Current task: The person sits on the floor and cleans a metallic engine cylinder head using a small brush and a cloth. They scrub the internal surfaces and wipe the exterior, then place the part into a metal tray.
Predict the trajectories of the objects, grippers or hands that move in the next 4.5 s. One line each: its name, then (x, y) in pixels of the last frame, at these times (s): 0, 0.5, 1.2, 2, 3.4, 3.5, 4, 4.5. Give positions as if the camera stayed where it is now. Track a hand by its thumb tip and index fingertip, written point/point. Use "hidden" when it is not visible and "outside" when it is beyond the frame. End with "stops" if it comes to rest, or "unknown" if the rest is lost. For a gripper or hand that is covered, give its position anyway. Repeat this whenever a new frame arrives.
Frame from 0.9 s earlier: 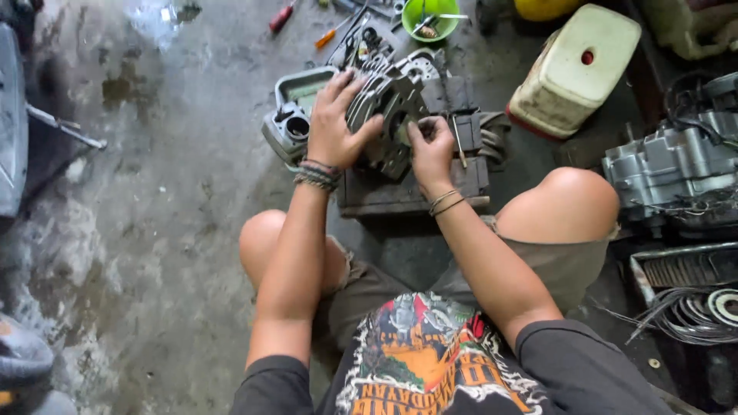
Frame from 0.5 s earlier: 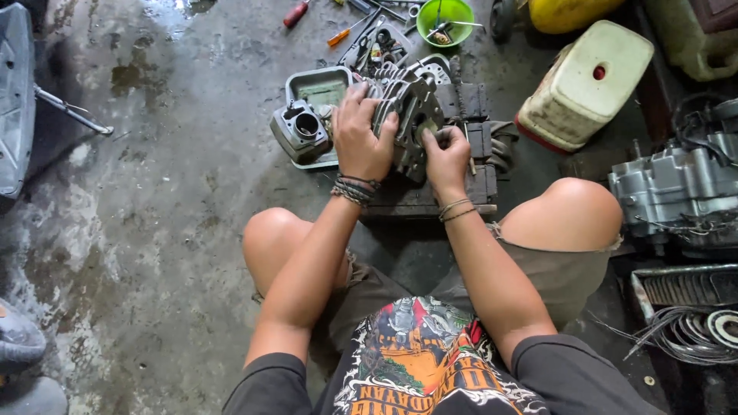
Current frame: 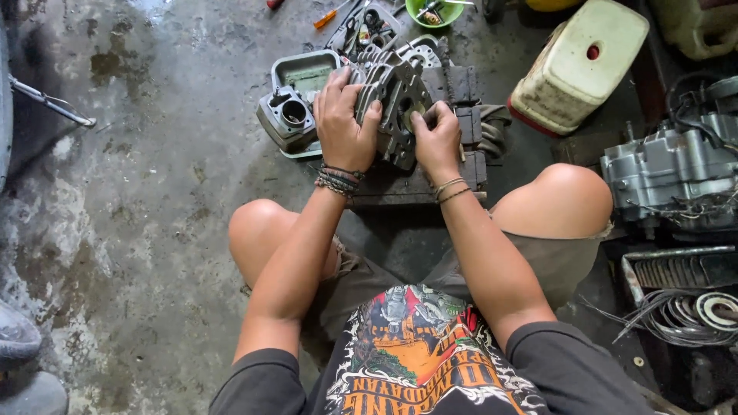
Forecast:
small dark scouring cloth: (416, 114) (414, 107) (416, 103) (417, 100) (446, 89) (434, 101) (425, 102) (423, 98)
right hand: (415, 113)/(431, 127) (415, 104)/(427, 119) (414, 100)/(426, 114) (414, 99)/(424, 109) (447, 83)/(454, 96) (432, 94)/(442, 101) (414, 103)/(424, 97) (413, 99)/(420, 104)

